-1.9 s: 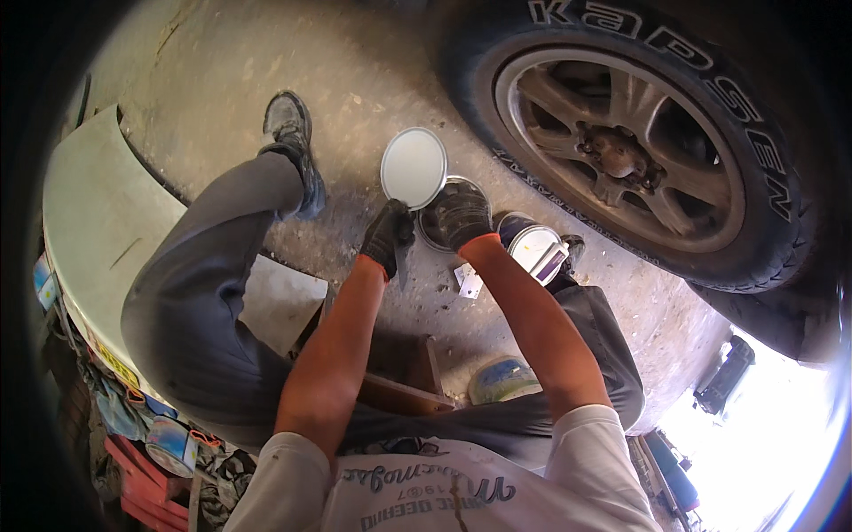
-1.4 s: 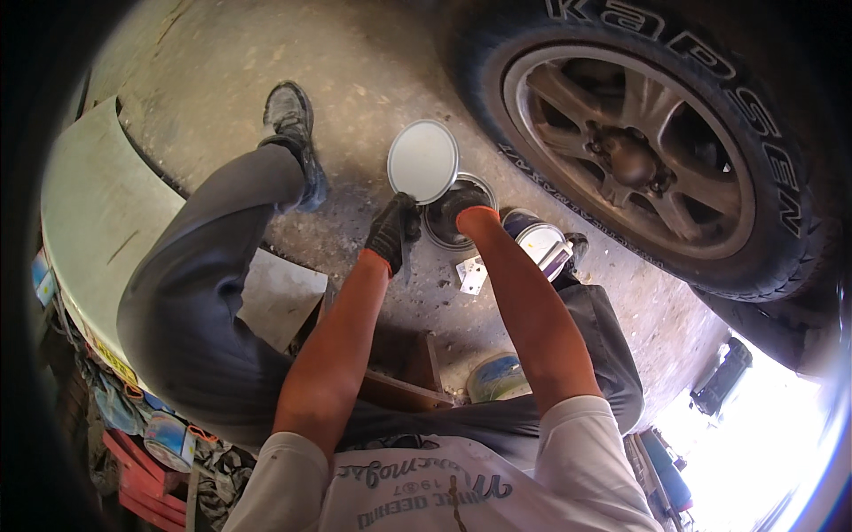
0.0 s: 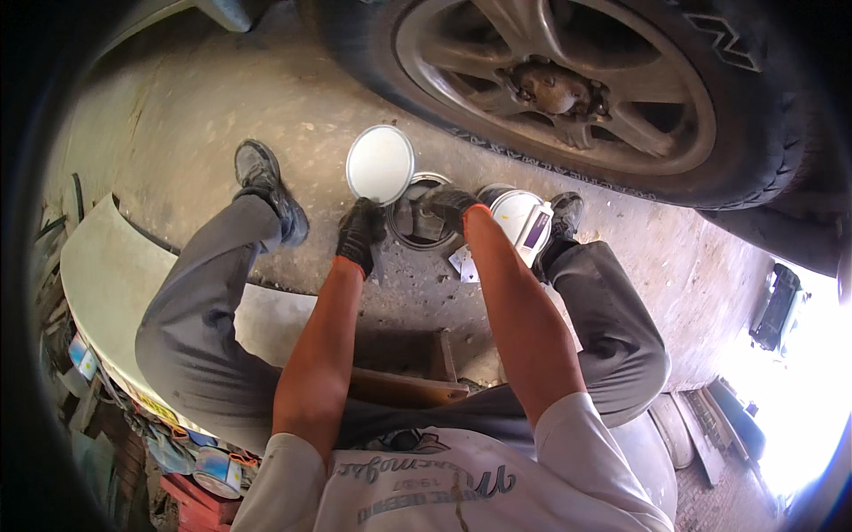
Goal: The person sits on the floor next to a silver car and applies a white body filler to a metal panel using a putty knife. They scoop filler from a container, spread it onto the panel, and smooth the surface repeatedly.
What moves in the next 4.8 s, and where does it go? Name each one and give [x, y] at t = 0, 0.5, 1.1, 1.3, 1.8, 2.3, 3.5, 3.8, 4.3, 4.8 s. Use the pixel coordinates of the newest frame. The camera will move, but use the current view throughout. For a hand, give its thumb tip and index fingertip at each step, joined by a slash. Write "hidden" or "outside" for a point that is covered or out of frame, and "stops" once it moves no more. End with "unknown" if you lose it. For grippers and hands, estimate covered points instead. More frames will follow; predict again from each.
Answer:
round white can lid: [379, 165] [315, 201] [417, 228] [421, 226] [420, 383] stops
metal filler spreader blade: [426, 219] [455, 208] [514, 228] [528, 234] [551, 305] [547, 438] [540, 388] [551, 365] [636, 411] [526, 428]
metal mixing plate blade: [377, 262] [390, 259] [405, 256] [402, 251] [407, 252] [419, 254] [441, 445] [433, 419] [435, 442] [403, 419]
left hand: [367, 196]/[372, 206] [334, 201]/[337, 208] [407, 214]/[397, 212] [410, 226]/[397, 226] [380, 336]/[360, 319] [367, 237]/[352, 201] [334, 462]/[339, 404] [335, 434]/[342, 390] [327, 457]/[322, 416] [293, 436]/[296, 381]
right hand: [423, 216]/[417, 207] [469, 209]/[463, 204] [538, 235]/[537, 217] [547, 252]/[548, 229] [587, 343]/[593, 290] [601, 444]/[620, 464] [560, 417]/[587, 428] [568, 408]/[615, 402] [640, 442]/[681, 409] [573, 450]/[590, 437]

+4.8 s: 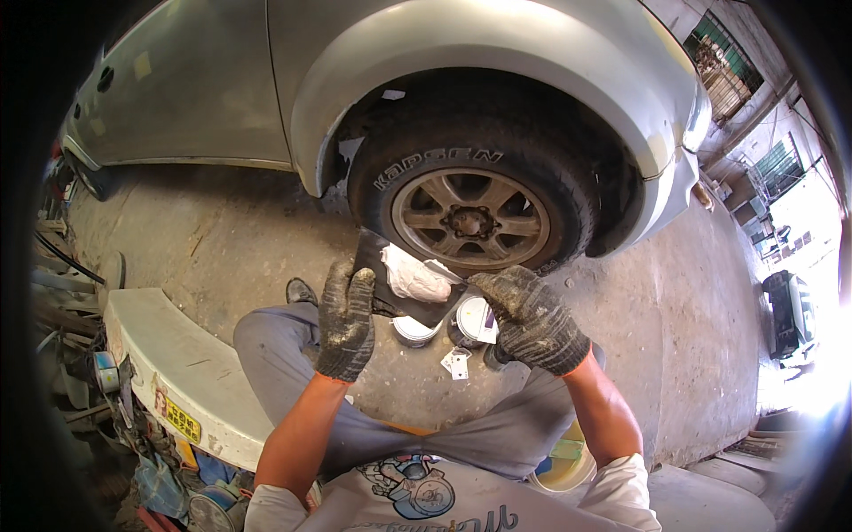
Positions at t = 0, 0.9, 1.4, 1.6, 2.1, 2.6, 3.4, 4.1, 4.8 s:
metal filler spreader blade: [449, 279] [475, 314] [474, 312] [475, 269] [442, 291] [452, 295] [484, 284] [434, 310] [467, 293]
metal mixing plate blade: [403, 279] [430, 313] [421, 302] [406, 300] [396, 292] [384, 279] [379, 278] [377, 276] [359, 276]
left hand: [366, 274]/[369, 267] [394, 297]/[401, 287] [376, 287]/[384, 279] [366, 289]/[372, 283] [360, 283]/[360, 277] [347, 275]/[355, 269] [342, 279]/[348, 278] [346, 291]/[353, 287] [328, 286]/[333, 284]
right hand: [495, 320]/[479, 281] [456, 336]/[445, 301] [467, 303]/[457, 303] [488, 279]/[484, 271] [469, 316]/[467, 294] [472, 309]/[472, 293] [494, 301]/[495, 292] [442, 322]/[444, 330] [473, 306]/[470, 306]

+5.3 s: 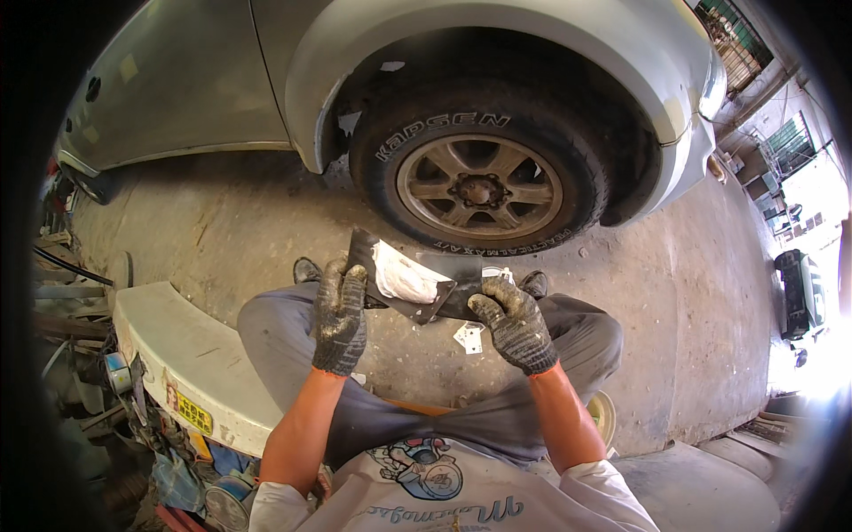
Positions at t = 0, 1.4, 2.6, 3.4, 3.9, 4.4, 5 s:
metal filler spreader blade: [455, 283] [494, 311] [468, 273] [455, 292] [434, 266] [380, 254] [356, 243]
metal mixing plate blade: [399, 277] [430, 305] [412, 303] [390, 282] [427, 320] [425, 297] [405, 258]
white and purple hardener tube: [506, 277] [506, 277] [506, 277] [506, 277] [506, 277] [506, 277] [484, 251]
left hand: [356, 273]/[360, 267] [393, 287]/[397, 286] [374, 289]/[378, 288] [351, 279]/[352, 276] [393, 298]/[394, 295] [397, 275]/[397, 278] [374, 250]/[382, 254]
right hand: [475, 301]/[473, 296] [458, 333]/[449, 301] [480, 283]/[477, 263] [478, 300]/[475, 286] [452, 283]/[455, 272] [483, 266]/[481, 271] [491, 292]/[506, 286]

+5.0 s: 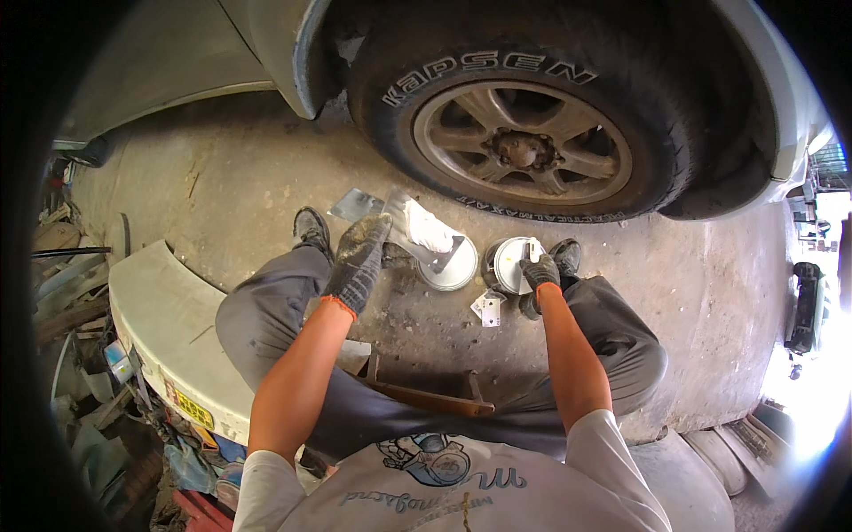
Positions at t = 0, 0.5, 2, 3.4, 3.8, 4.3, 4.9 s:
metal filler spreader blade: [359, 209] [351, 199] [345, 199] [354, 201] [358, 202] [358, 204] [359, 210]
white and purple hardener tube: [530, 259] [467, 333] [427, 357] [436, 339] [446, 326] [458, 312] [457, 305]
left hand: [382, 219]/[392, 223] [379, 209]/[389, 206] [371, 212]/[382, 210] [389, 221]/[396, 223] [392, 222]/[399, 223] [395, 224]/[401, 226] [400, 224]/[403, 234]
right hand: [518, 258]/[535, 250] [501, 301]/[510, 271] [483, 305]/[477, 295] [485, 305]/[475, 285] [487, 301]/[479, 285] [482, 300]/[487, 281] [475, 276]/[491, 274]

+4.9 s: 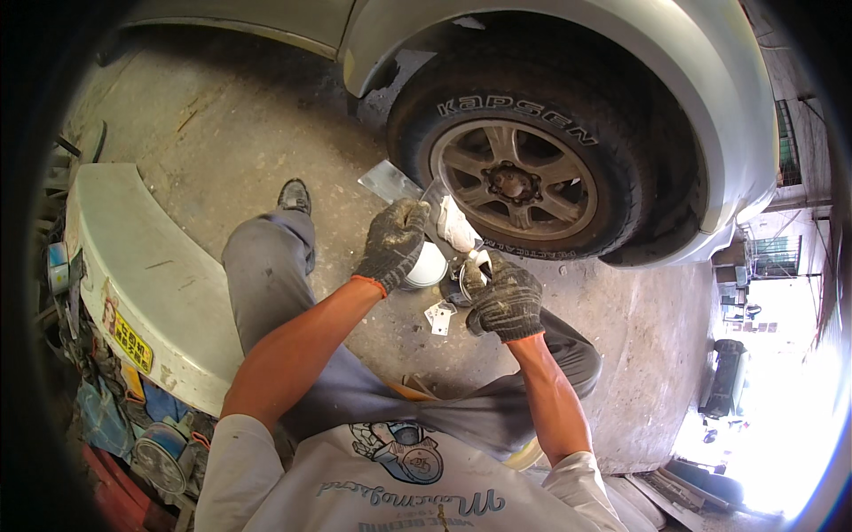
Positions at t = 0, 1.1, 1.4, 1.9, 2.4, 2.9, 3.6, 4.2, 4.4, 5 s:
metal filler spreader blade: [390, 184] [388, 185] [388, 186] [389, 186] [369, 180] [379, 193] [441, 265] [452, 316] [439, 312] [440, 308]
metal mixing plate blade: [450, 223] [449, 222] [449, 223] [448, 223] [431, 211] [416, 246] [476, 354] [387, 245] [396, 249] [415, 273]
white and purple hardener tube: [477, 270] [463, 266] [463, 265] [460, 264] [500, 262] [480, 291] [560, 307] stops
left hand: [424, 205]/[418, 216] [423, 205]/[420, 218] [424, 205]/[420, 217] [422, 207]/[419, 217] [404, 197]/[400, 199] [395, 225]/[390, 228] [457, 324]/[453, 317] [346, 250]/[347, 242] [356, 255]/[357, 247] [383, 288]/[378, 267]
right hand: [470, 265]/[479, 269] [464, 272]/[476, 265] [475, 307]/[478, 270] [476, 310]/[475, 274] [490, 273]/[494, 264] [476, 282]/[476, 286] [469, 288]/[461, 271] [468, 320]/[465, 314] [455, 315]/[451, 311] [455, 304]/[455, 303]

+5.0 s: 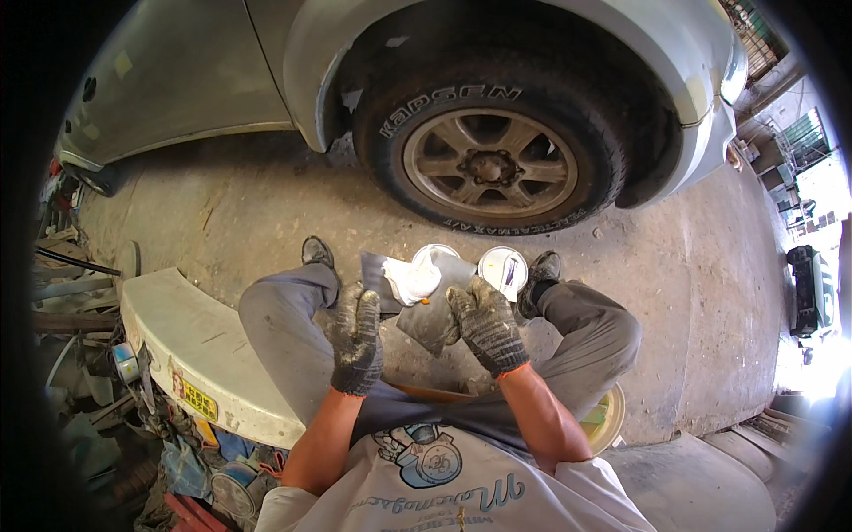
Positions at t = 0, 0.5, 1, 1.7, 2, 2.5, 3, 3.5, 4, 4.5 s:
metal filler spreader blade: [438, 309] [444, 274] [446, 270] [432, 263] [435, 248] [465, 256] [437, 254] [442, 259] [425, 246] [440, 248]
metal mixing plate blade: [398, 283] [404, 289] [411, 289] [407, 255] [406, 267] [375, 247] [391, 273] [400, 273] [391, 245] [394, 256]
left hand: [372, 305]/[364, 288] [399, 325]/[401, 303] [361, 284]/[366, 280] [379, 266]/[381, 255] [364, 266]/[364, 255] [333, 270]/[334, 261] [379, 296]/[377, 280] [342, 266]/[344, 253] [368, 265]/[359, 240] [342, 264]/[337, 248]
right hand: [449, 300]/[453, 299] [464, 265]/[464, 268] [471, 294]/[466, 271] [473, 300]/[451, 267] [482, 275]/[455, 249] [488, 255]/[487, 249] [464, 245]/[461, 245] [469, 283]/[465, 257] [464, 286]/[442, 250] [490, 259]/[455, 231]

